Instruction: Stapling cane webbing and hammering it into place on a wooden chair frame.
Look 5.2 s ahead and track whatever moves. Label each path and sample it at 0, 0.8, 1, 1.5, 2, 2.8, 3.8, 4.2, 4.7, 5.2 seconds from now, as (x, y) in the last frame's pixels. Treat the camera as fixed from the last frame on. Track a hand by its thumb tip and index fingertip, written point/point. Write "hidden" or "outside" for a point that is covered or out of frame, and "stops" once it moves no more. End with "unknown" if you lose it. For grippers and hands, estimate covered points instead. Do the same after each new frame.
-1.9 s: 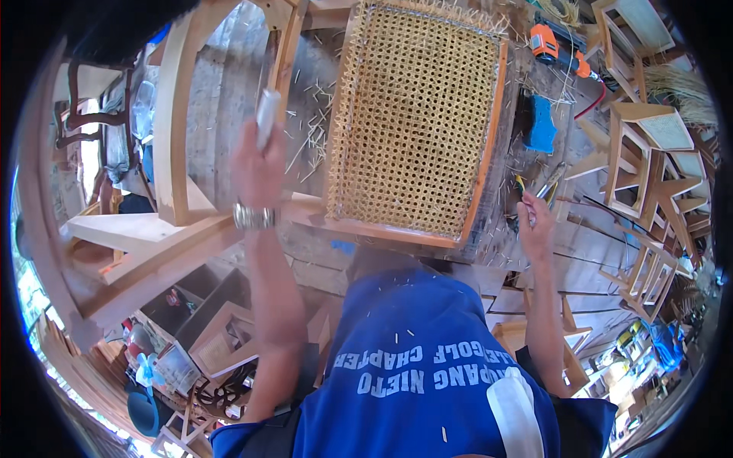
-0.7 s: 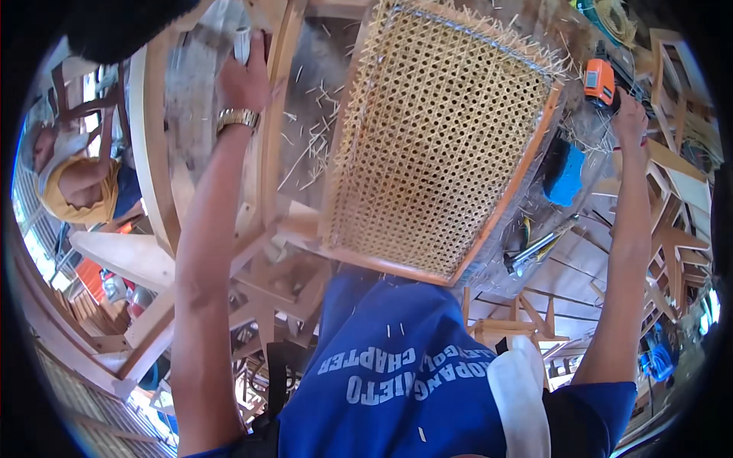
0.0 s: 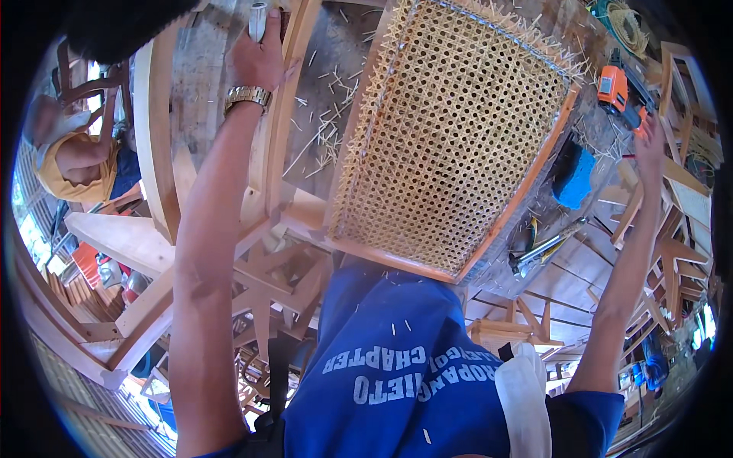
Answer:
orange pneumatic staple gun: (620, 94) (650, 131) (652, 185) (458, 142) (429, 118) (436, 113) (425, 98) (443, 86) (429, 93) (426, 93)
silver strip of staples: (258, 22) (264, 26) (263, 25) hidden hidden (287, 3) stops
left hand: (275, 13)/(268, 29) (275, 2)/(259, 2) (273, 8)/(267, 17) outside/(280, 23) outside/(280, 26) outside/(283, 12) stops
right hand: (641, 135)/(653, 116) (644, 146)/(652, 135) (641, 202)/(644, 194) (470, 186)/(472, 145) (439, 159)/(436, 125) (445, 154)/(438, 121) (444, 137)/(436, 106) (457, 133)/(448, 92) (445, 133)/(439, 101) (443, 127)/(434, 103)

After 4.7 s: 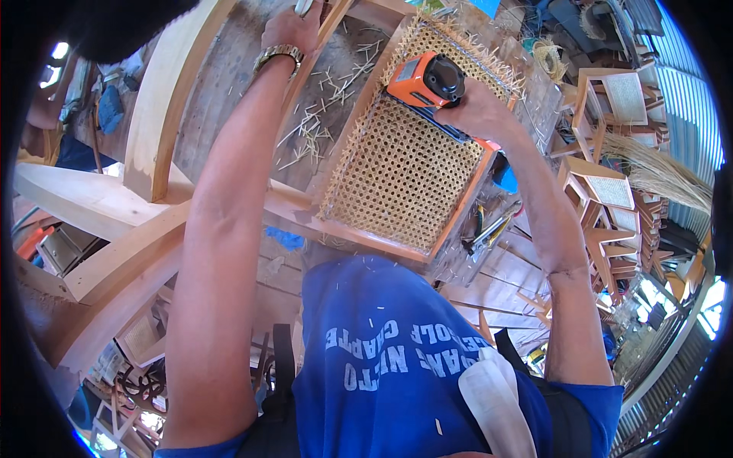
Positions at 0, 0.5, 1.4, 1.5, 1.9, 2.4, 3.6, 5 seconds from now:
orange pneumatic staple gun: (428, 87) (424, 88) (427, 81) (426, 82) (449, 92) (439, 76) (447, 70) (437, 69)
right hand: (436, 117)/(429, 96) (433, 114)/(425, 98) (434, 108)/(431, 96) (432, 107)/(430, 95) (458, 119)/(450, 101) (449, 103)/(441, 89) (458, 98)/(453, 86) (446, 97)/(438, 81)

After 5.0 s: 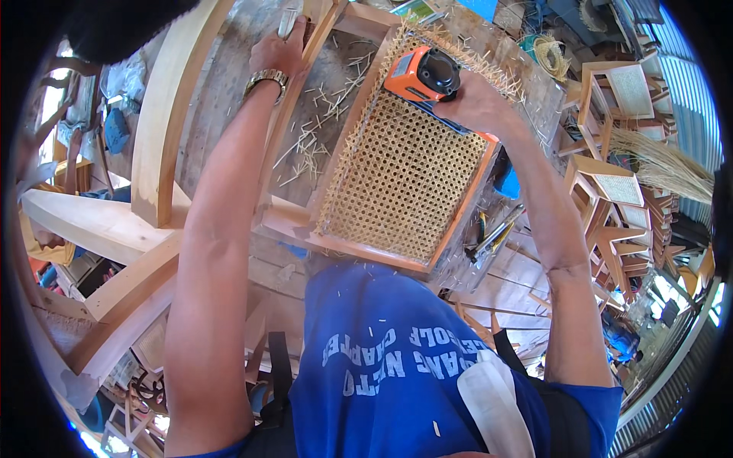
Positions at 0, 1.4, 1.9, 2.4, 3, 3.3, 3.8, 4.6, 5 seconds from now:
orange pneumatic staple gun: (425, 80) (429, 63) (431, 63) (425, 63) (426, 69) (428, 69) (451, 60) (433, 52) (435, 51)
right hand: (435, 108)/(427, 92) (440, 90)/(433, 71) (439, 89)/(431, 70) (435, 94)/(427, 73) (438, 99)/(430, 84) (436, 98)/(429, 81) (457, 88)/(449, 68) (444, 78)/(435, 59) (445, 80)/(436, 59)

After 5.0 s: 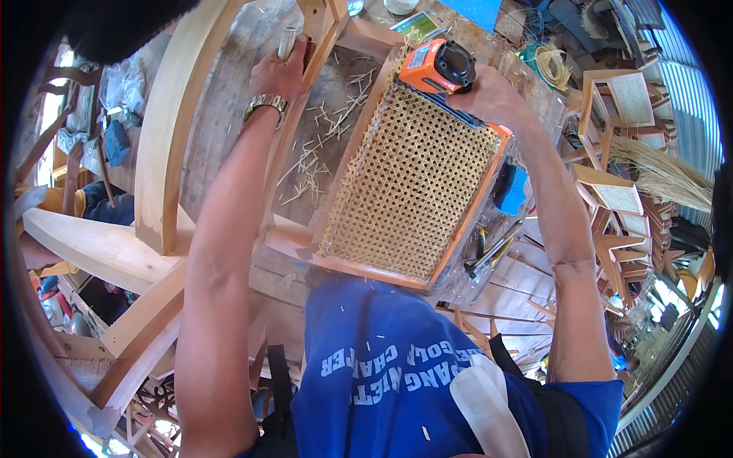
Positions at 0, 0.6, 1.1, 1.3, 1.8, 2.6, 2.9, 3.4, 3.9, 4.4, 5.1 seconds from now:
orange pneumatic staple gun: (439, 72) (430, 75) (433, 78) (434, 77) (430, 80) (441, 65) (436, 65) (450, 60) (447, 57) (449, 55) (441, 55)
right hand: (448, 102)/(440, 80) (441, 101)/(435, 84) (445, 107)/(435, 87) (443, 107)/(433, 85) (439, 105)/(435, 89) (452, 96)/(442, 75) (447, 92)/(439, 74) (459, 89)/(449, 69) (457, 86)/(448, 65) (459, 81)/(451, 61) (453, 80)/(446, 60)

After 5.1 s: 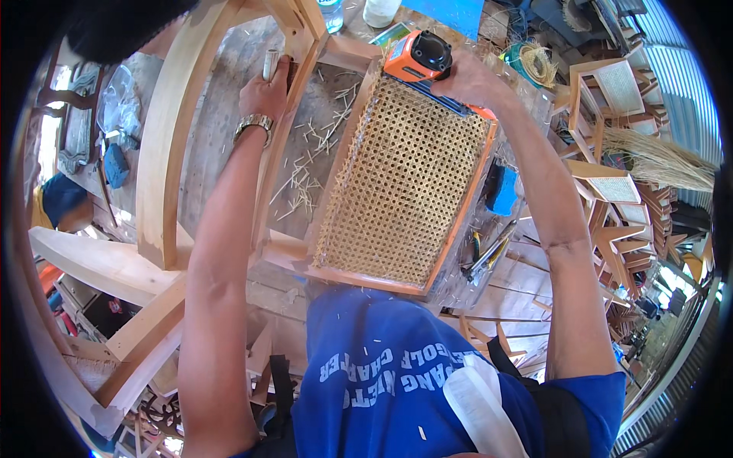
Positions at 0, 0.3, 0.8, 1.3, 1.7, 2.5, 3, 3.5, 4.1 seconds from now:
orange pneumatic staple gun: (420, 64) (423, 61) (417, 64) (423, 74) (417, 70) (433, 77) (433, 60) (423, 56) (424, 57)
right hand: (433, 88)/(425, 69) (435, 85)/(428, 67) (430, 87)/(426, 69) (436, 100)/(427, 80) (432, 96)/(423, 76) (445, 101)/(435, 81) (443, 85)/(440, 67) (435, 82)/(428, 67) (435, 82)/(429, 65)

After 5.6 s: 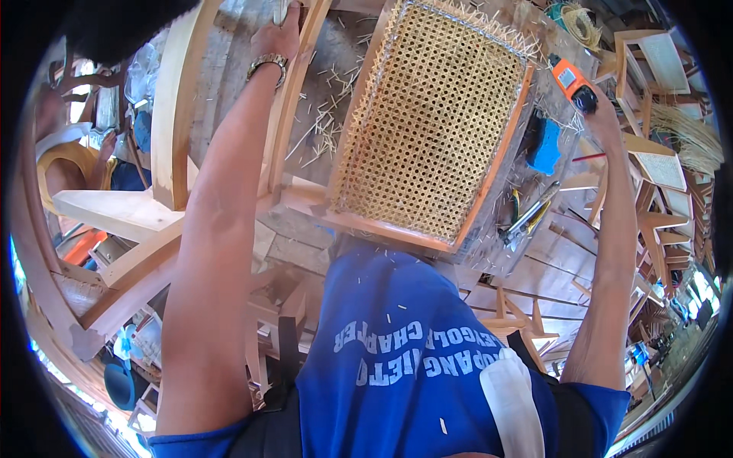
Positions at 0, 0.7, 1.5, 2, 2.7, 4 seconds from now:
orange pneumatic staple gun: (575, 88) (548, 76) (556, 72) stops
metal-handled hammer: (523, 220) (523, 220) (523, 220) (518, 230) (476, 83) (431, 20)
silver strip of staples: (281, 11) (273, 13) (263, 16) (276, 14) (287, 12) (287, 13)
left hand: (294, 6)/(270, 32) (277, 41)/(266, 18) (284, 9)/(280, 29) (294, 6)/(272, 35) (302, 3)/(285, 31) (303, 3)/(286, 33)
right hand: (584, 106)/(581, 81) (547, 82)/(550, 56) (569, 139)/(575, 128) (530, 223)/(529, 217) (482, 122)/(463, 125) (440, 57)/(441, 38)

